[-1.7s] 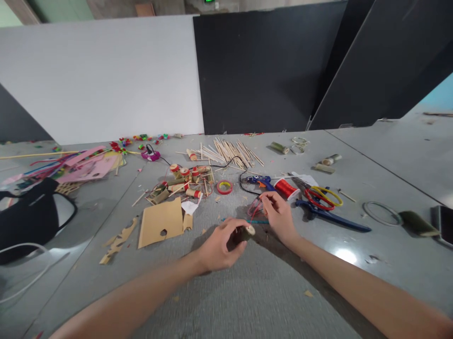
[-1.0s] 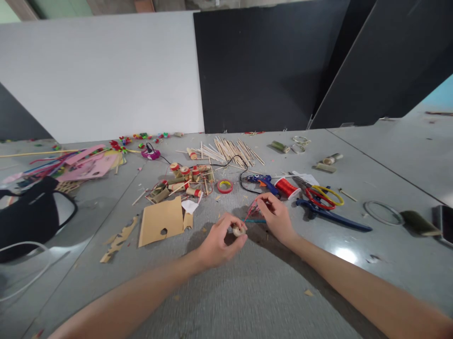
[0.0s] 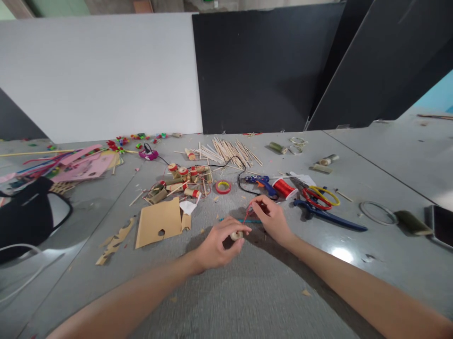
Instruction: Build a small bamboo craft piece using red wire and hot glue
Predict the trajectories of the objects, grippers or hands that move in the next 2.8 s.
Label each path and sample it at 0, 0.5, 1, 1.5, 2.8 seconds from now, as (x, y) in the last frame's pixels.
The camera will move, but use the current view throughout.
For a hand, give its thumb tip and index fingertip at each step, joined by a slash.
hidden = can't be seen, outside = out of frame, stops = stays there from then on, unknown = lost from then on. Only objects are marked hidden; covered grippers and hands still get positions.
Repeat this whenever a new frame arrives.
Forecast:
left hand: (243, 241)/(252, 234) (243, 242)/(250, 224) (247, 243)/(251, 230) (249, 244)/(251, 232) (251, 249)/(248, 237)

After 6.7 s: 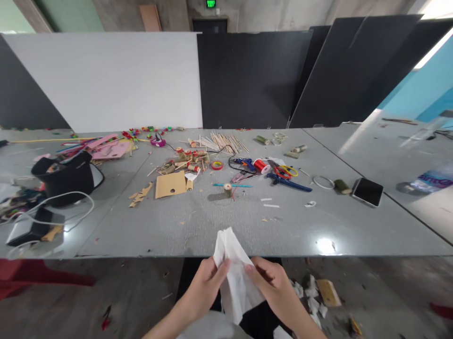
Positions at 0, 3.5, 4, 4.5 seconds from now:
white paper tissue: (235, 275) hidden hidden (208, 260)

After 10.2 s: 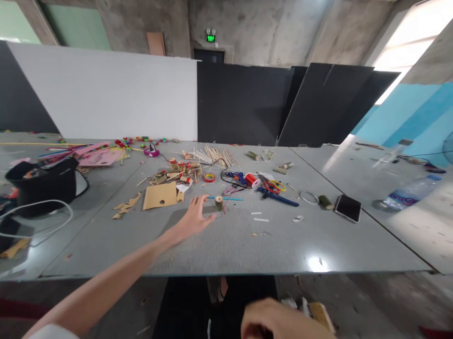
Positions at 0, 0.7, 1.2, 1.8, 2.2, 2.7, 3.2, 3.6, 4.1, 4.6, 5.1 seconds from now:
thin red wire: (224, 207) (219, 194) (220, 196) (222, 194) (223, 191) (221, 196) (220, 197) (218, 196) (219, 204) (219, 204) (215, 197)
left hand: (214, 215)/(212, 200) (217, 200)/(218, 195) (216, 201)/(219, 197) (216, 199)/(218, 193) (216, 201)/(219, 192) (220, 208)/(222, 201) (219, 207)/(224, 196) (216, 200)/(220, 195) (218, 206)/(220, 208) (216, 210)/(226, 200) (216, 203)/(222, 192)

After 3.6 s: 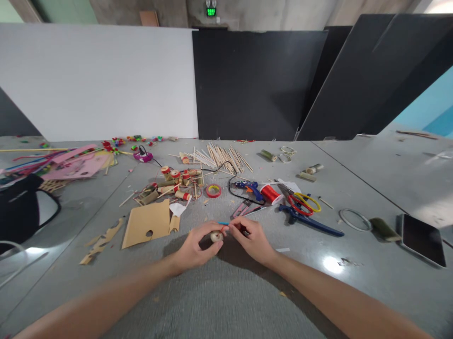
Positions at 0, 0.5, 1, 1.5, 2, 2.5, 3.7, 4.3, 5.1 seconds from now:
short green bamboo tube: (214, 238) (213, 252) (218, 255) (216, 243) (216, 236) (213, 229) (213, 229) (208, 244) (215, 239)
thin red wire: (224, 229) (225, 243) (225, 243) (220, 231) (219, 227) (214, 219) (216, 220) (218, 220) (216, 225)
left hand: (222, 242)/(228, 232) (224, 258)/(228, 257) (222, 261)/(237, 245) (221, 246)/(230, 228) (221, 241)/(227, 222) (217, 230)/(222, 214) (222, 235)/(222, 214) (213, 219)/(221, 217) (217, 220)/(219, 227)
right hand: (230, 227)/(230, 233) (228, 230)/(227, 235) (228, 234)/(226, 238) (228, 232)/(225, 235) (229, 231)/(230, 237) (229, 231)/(230, 237) (230, 228)/(231, 233) (228, 228)/(228, 232) (220, 245)/(217, 231)

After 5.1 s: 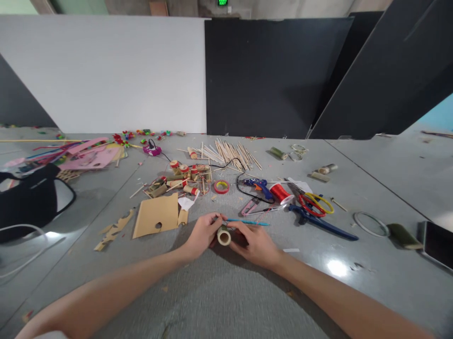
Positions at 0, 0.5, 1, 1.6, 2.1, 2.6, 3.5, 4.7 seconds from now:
short green bamboo tube: (224, 235) (225, 237) (226, 240) (227, 236) (226, 240) (226, 230) (212, 237) (206, 228)
thin red wire: (224, 221) (223, 221) (224, 221) (223, 220) (220, 211) (223, 214) (227, 213) (211, 204)
left hand: (226, 217)/(228, 223) (227, 218)/(228, 224) (227, 218)/(228, 226) (224, 216)/(227, 223) (222, 216)/(226, 211) (224, 221)/(228, 210) (218, 215)/(229, 210) (209, 208)/(216, 200)
right hand: (228, 242)/(226, 228) (228, 243)/(224, 229) (229, 246)/(222, 231) (230, 242)/(223, 228) (233, 238)/(223, 226) (240, 228)/(235, 219) (243, 219)/(240, 219) (274, 208)/(270, 204)

